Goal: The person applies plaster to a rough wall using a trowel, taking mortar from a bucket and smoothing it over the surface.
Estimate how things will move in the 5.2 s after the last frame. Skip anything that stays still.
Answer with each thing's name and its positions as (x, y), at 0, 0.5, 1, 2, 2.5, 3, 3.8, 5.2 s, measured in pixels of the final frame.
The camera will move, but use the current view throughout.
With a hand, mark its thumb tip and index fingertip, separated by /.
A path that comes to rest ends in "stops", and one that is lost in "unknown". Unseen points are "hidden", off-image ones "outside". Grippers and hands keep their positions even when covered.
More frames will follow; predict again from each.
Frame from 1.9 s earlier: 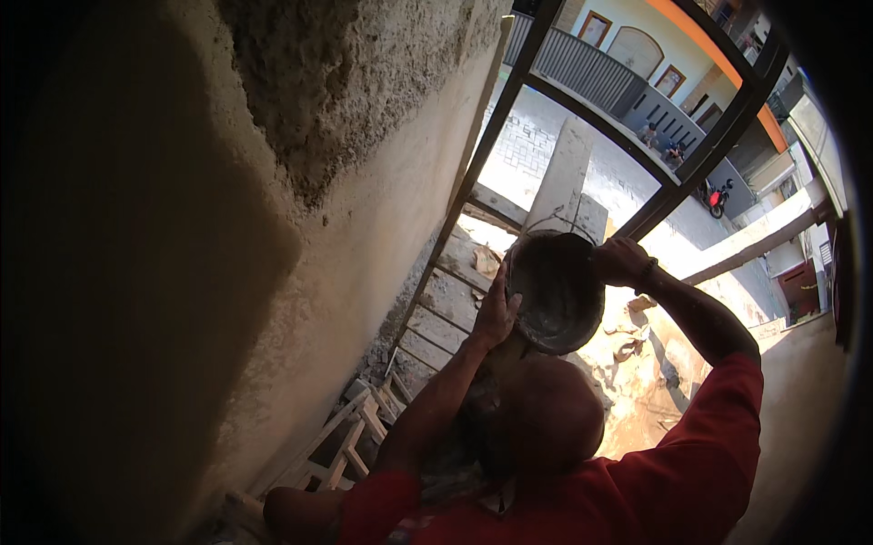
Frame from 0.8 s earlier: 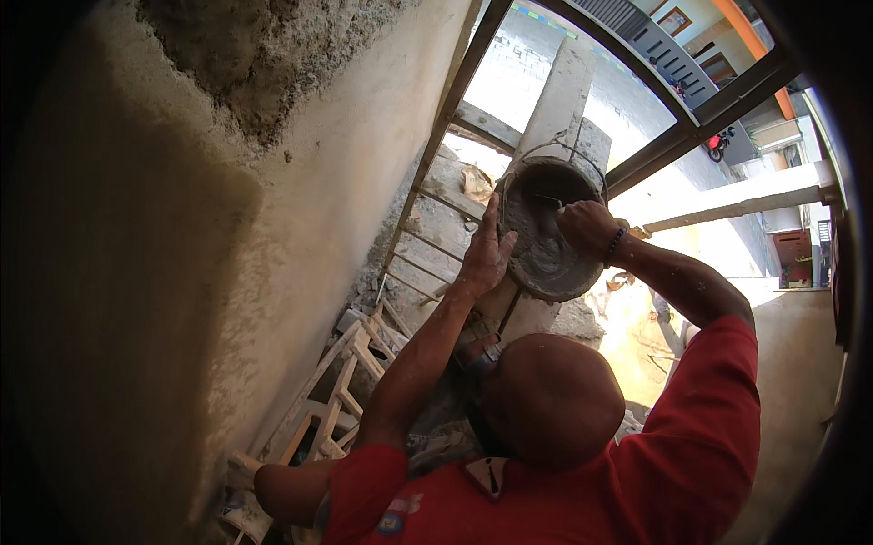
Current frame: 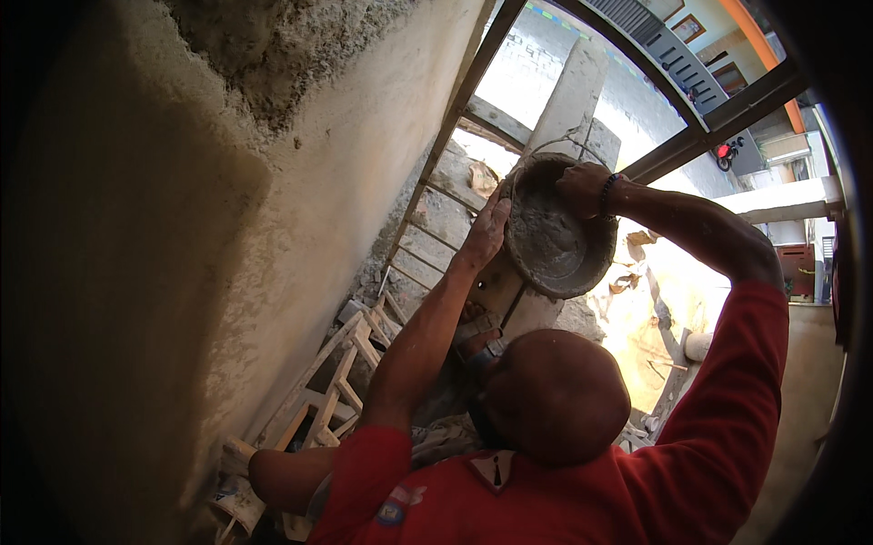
wooden-handled trowel: (557, 193) (588, 196) (560, 201) (593, 231) (575, 210) (591, 187) (564, 247) (571, 226)
right hand: (576, 202)/(578, 201) (615, 206)/(620, 204) (580, 216)/(584, 213) (603, 242)/(610, 247) (587, 239)/(589, 237) (610, 199)/(615, 205) (577, 247)/(588, 264) (582, 250)/(582, 243)

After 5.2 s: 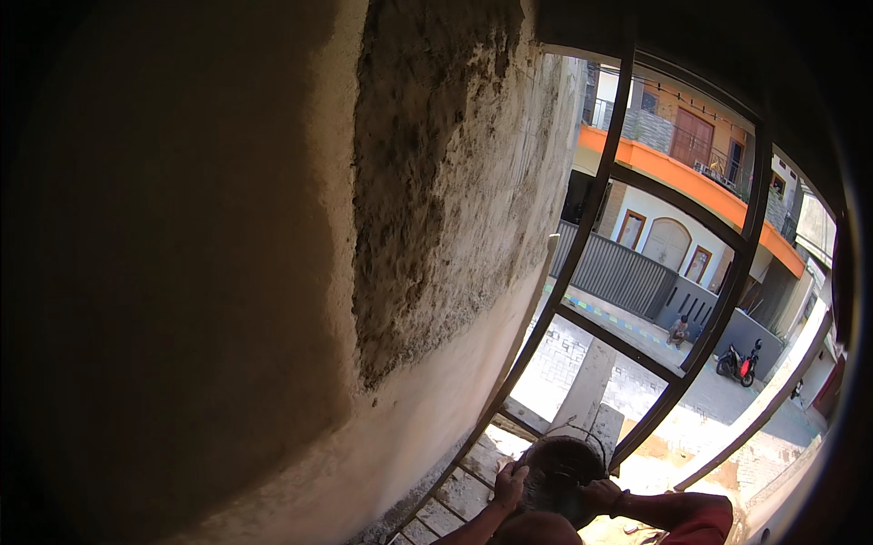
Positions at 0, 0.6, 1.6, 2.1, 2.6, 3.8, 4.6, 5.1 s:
wooden-handled trowel: (573, 486) (585, 469) (571, 496) (578, 493) (674, 324) (649, 263) (579, 496) (541, 499)
left hand: (526, 467)/(527, 464) (520, 467)/(523, 463) (493, 465)/(492, 462) (441, 384)/(436, 370) outside outside (206, 141)/(246, 95) unknown
right hand: (581, 503)/(582, 498) (597, 475)/(602, 472) (590, 501)/(591, 511) (589, 505)/(588, 515) (689, 332)/(670, 333) (647, 280)/(637, 288) (574, 506)/(576, 513) (548, 511)/(545, 524)

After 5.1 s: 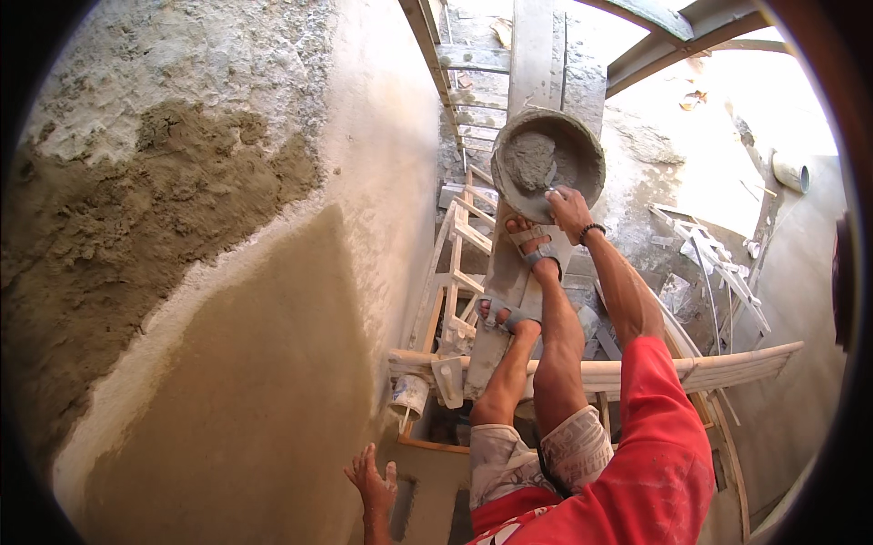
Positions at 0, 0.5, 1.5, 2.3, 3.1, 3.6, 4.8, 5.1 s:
black mortar bucket: (547, 165) (547, 165) (547, 165) (547, 165) (550, 164) (565, 168) (548, 172) (548, 172)
wooden-handled trowel: (539, 177) (567, 171) hidden (604, 253) (563, 157) (557, 189) hidden hidden
left hand: (392, 466)/(370, 447) (297, 466)/(273, 451) unknown
right hand: (549, 194)/(552, 204) (577, 202)/(577, 212) unknown

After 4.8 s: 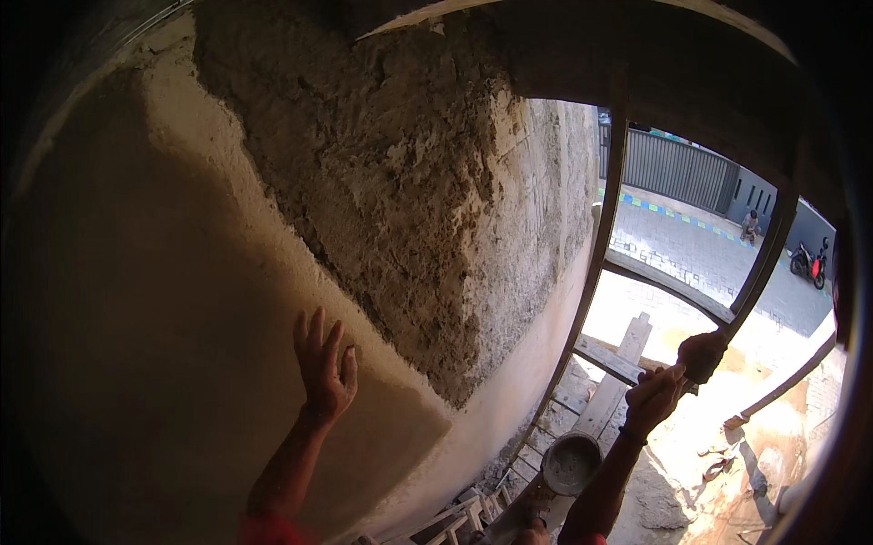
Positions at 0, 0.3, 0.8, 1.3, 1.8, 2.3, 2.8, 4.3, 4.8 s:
black mortar bucket: (570, 465) (570, 465) (570, 465) (570, 465) (570, 465) (573, 461) (580, 457) (609, 410) (609, 410)
wooden-handled trowel: (692, 365) (736, 200) (544, 238) (578, 508) (586, 491) (591, 466) (569, 482) (471, 104) (548, 212)
left hand: (349, 356)/(342, 326) (251, 380)/(235, 348) (391, 495)/(385, 473) (411, 522)/(410, 512) (492, 483)/(490, 475) (545, 466)/(541, 456) (550, 474)/(546, 463) (433, 514)/(430, 510) (331, 449)/(314, 420)
right hand: (664, 367)/(662, 367) (687, 186)/(694, 181) (523, 287)/(531, 266) (563, 522)/(569, 519) (586, 505)/(588, 506) (588, 476)/(590, 477) (572, 494)/(570, 498) (480, 120)/(488, 94) (531, 231)/(525, 233)

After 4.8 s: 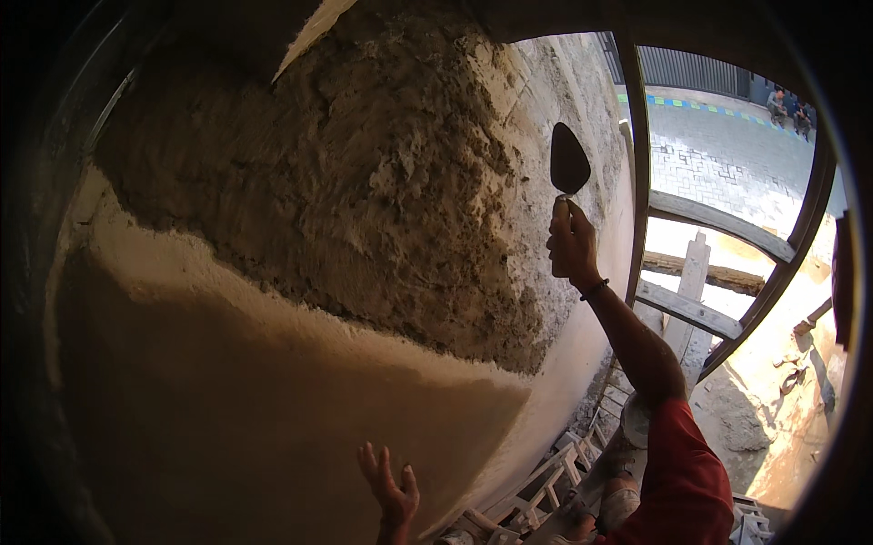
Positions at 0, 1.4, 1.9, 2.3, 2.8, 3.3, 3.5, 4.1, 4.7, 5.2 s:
black mortar bucket: (636, 421) (636, 421) (636, 421) (636, 421) (636, 421) (636, 421) (636, 421) (636, 421) (646, 405) (648, 409)
wooden-handled trowel: (567, 178) (331, 116) (694, 91) outside (599, 302) (637, 430) (641, 440) (666, 426) (660, 424) (649, 427)
right hand: (554, 208)/(548, 208) (361, 123)/(354, 127) (659, 103)/(658, 93) (533, 10)/outside (594, 346)/(602, 320) (637, 457)/(645, 440) (642, 472)/(648, 459) (668, 444)/(671, 442) (662, 435)/(665, 435) (653, 444)/(653, 447)

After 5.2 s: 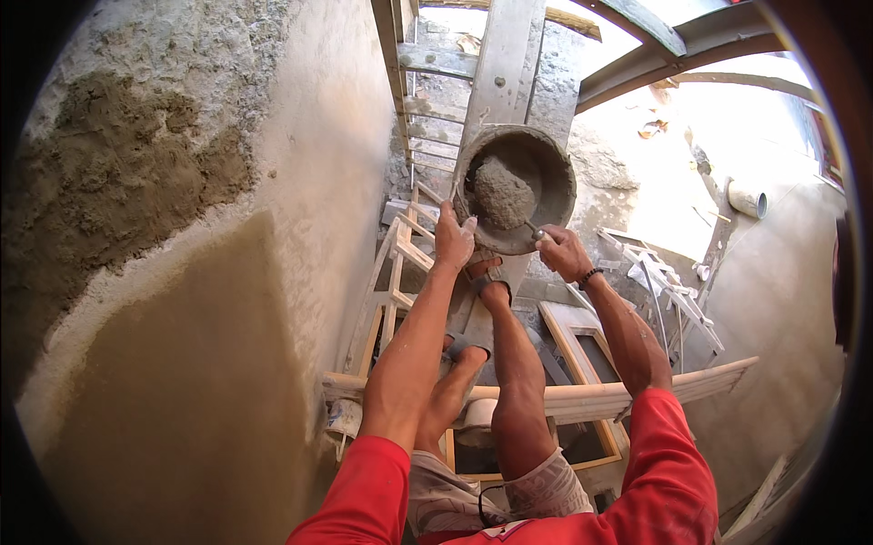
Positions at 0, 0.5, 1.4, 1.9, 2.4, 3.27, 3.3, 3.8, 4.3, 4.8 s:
black mortar bucket: (513, 188) (518, 211) (518, 211) (518, 211) (518, 211) (516, 186) (503, 183) (489, 348) outside hidden
wooden-handled trowel: (516, 210) (542, 209) hidden (315, 59) (608, 296) (612, 333) (608, 315) (514, 293) (466, 408) outside
left hand: (473, 218)/(453, 199) (343, 293)/(309, 254) unknown
right hand: (537, 243)/(536, 246) (564, 275)/(540, 243) unknown

